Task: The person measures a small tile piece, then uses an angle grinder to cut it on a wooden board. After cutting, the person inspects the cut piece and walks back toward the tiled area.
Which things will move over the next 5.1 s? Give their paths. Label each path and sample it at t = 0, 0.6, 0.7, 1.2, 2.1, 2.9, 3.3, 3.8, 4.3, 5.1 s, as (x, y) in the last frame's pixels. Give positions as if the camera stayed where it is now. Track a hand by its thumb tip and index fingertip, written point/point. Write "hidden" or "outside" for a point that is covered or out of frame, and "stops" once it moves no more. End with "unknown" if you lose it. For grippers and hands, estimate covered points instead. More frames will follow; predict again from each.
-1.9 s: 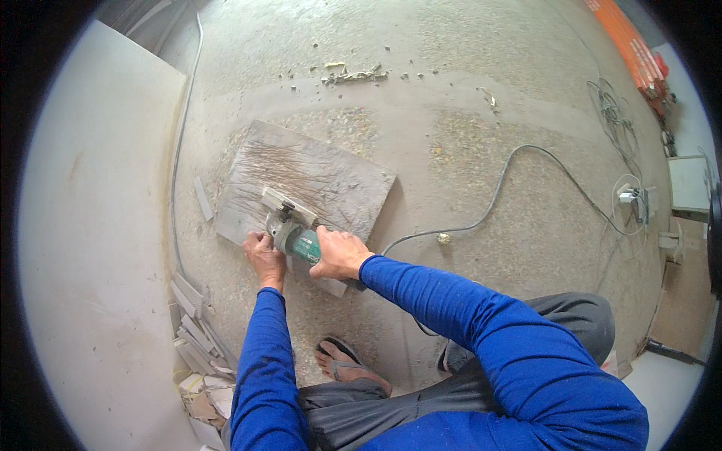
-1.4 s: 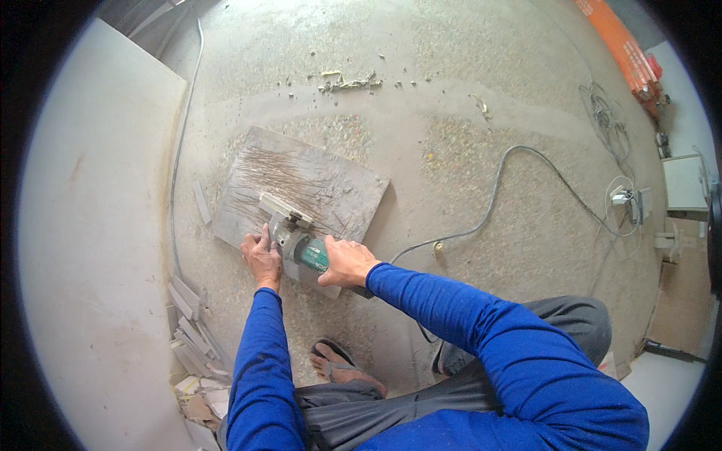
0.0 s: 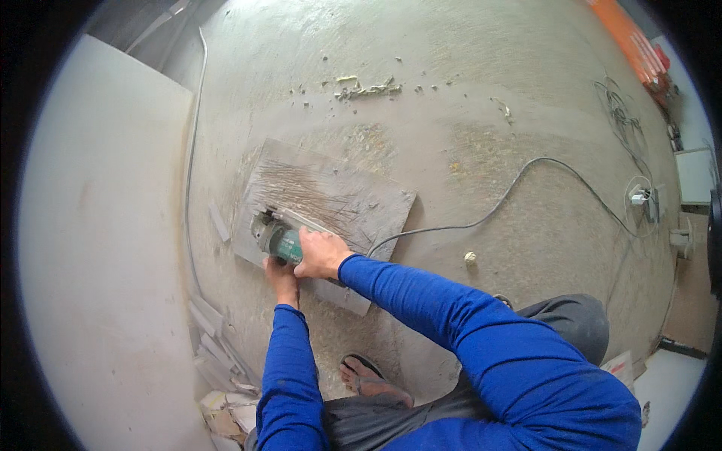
green angle grinder: (284, 242) (284, 242) (286, 242) (289, 244) (290, 245) (299, 248) (293, 245) (300, 248) (310, 253) (321, 255)
right hand: (303, 270)/(309, 241) (300, 269)/(310, 240) (301, 269)/(310, 239) (305, 271)/(314, 240) (306, 272)/(316, 240) (318, 275)/(326, 244) (311, 272)/(319, 241) (318, 274)/(326, 244) (328, 279)/(336, 249) (342, 282)/(347, 251)

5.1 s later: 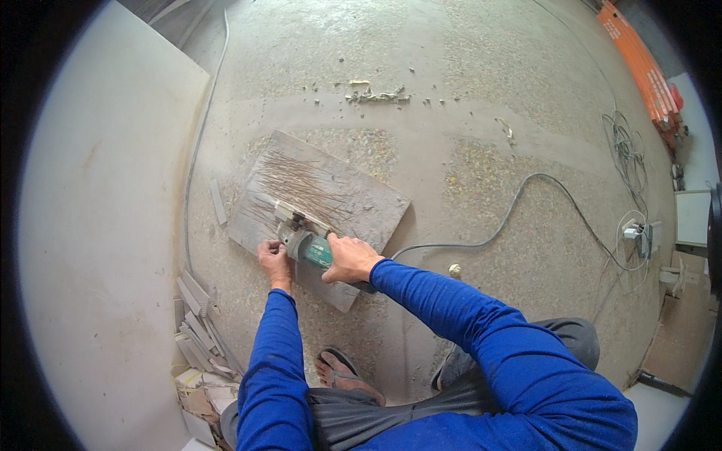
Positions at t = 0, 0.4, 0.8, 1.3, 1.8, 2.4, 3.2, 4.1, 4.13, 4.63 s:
green angle grinder: (312, 249) (320, 253) (326, 255) (332, 257) (347, 253) (348, 225) (330, 214) (290, 236) (287, 236) (281, 237)
flat gray tile strip: (283, 233) (286, 235) (288, 232) (291, 231) (294, 230) (296, 234) (302, 239) hidden hidden hidden
left hand: (279, 244)/(276, 243) (279, 245)/(277, 243) (281, 241)/(278, 242) (284, 238)/(280, 242) (291, 237)/(281, 239) (301, 247)/(285, 241) (270, 241)/(264, 251) (261, 252)/(260, 269) stops
right hand: (329, 277)/(338, 249) (336, 281)/(344, 251) (342, 283)/(350, 252) (348, 285)/(356, 254) (360, 283)/(369, 251) (359, 257)/(371, 226) (339, 242)/(351, 212) (308, 263)/(317, 234) (305, 263)/(313, 234) (295, 263)/(305, 236)

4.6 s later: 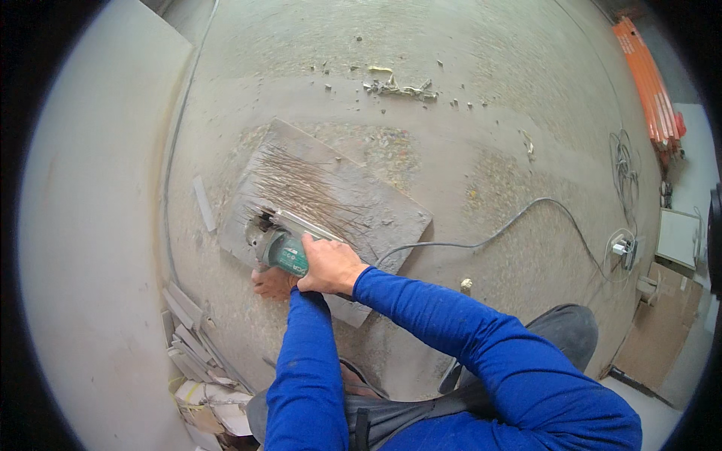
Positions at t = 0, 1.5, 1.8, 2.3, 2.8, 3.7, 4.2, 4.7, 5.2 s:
green angle grinder: (287, 253) (302, 255) (304, 256) (306, 259) (310, 260) (316, 263) stops
right hand: (305, 283)/(313, 249) (317, 287)/(329, 253) (320, 288)/(331, 253) (323, 289)/(335, 254) (328, 291)/(338, 256) (335, 294)/(345, 261) stops

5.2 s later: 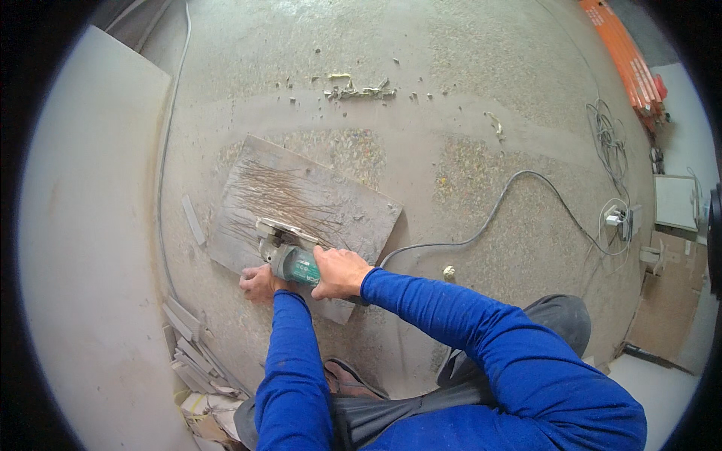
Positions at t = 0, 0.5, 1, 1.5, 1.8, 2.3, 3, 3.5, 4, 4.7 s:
green angle grinder: (297, 265) (300, 266) (303, 267) (307, 269) (312, 270) (317, 269) (321, 273) (342, 266) (387, 197) (318, 219)
thin tile offcut sliver: hidden hidden hidden hidden hidden hidden hidden (282, 219) (297, 224) (219, 244)
left hand: (244, 272)/(245, 278) (244, 271)/(245, 279) (243, 272)/(245, 279) (242, 272)/(244, 280) (242, 271)/(244, 280) (242, 270)/(245, 279) (243, 271)/(245, 281) (243, 269)/(245, 278) (278, 220)/(278, 214) (262, 262)/(233, 268)
right hand: (319, 294)/(325, 261) (322, 296)/(328, 262) (325, 296)/(331, 264) (328, 297)/(333, 264) (332, 298)/(337, 265) (337, 298)/(343, 265) (341, 301)/(347, 268) (359, 296)/(369, 264) (386, 233)/(404, 201) (330, 259)/(345, 220)

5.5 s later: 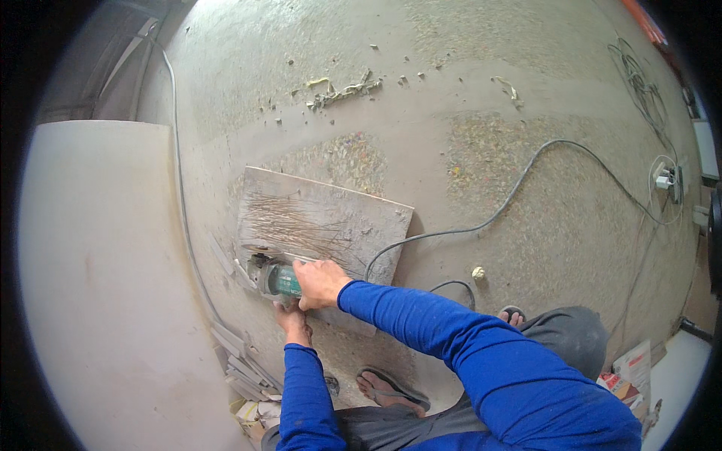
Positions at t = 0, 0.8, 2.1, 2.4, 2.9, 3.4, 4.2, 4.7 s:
green angle grinder: (283, 281) (319, 286) (345, 229) (357, 220) (350, 208) (354, 213) (313, 277) (313, 277)
long narrow tile piece: (301, 258) (301, 258) (294, 260) (297, 247) (297, 275) (231, 270) outside hidden
flat gray tile strip: hidden (295, 290) (288, 313) (288, 313) (288, 313) hidden hidden hidden
left hand: (290, 298)/(284, 296) (297, 286)/(279, 292) (322, 251)/(332, 246) (321, 245)/(310, 257) (314, 286)/(295, 290) (246, 276)/(237, 286) outside unknown
right hand: (309, 303)/(305, 272) (342, 312)/(344, 279) (349, 276)/(365, 241) (353, 263)/(375, 231) (356, 242)/(367, 209) (363, 247)/(367, 211) outside unknown

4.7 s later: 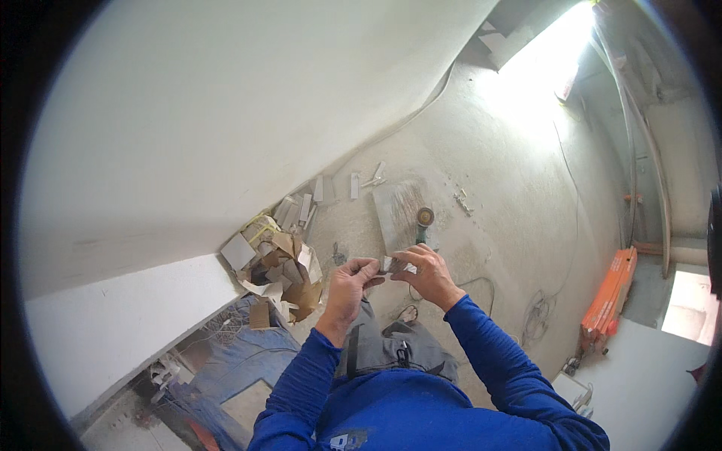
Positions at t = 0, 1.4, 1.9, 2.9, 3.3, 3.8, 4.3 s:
long narrow tile piece: (389, 266) (330, 388) (271, 449) outside outside outside (238, 446)
left hand: (370, 261)/(376, 261) (342, 404)/(342, 393) outside outside outside outside (244, 448)/(241, 440)
right hand: (394, 277)/(394, 254) (327, 377)/(325, 368) (261, 437)/(264, 433) outside outside outside (243, 443)/(241, 442)

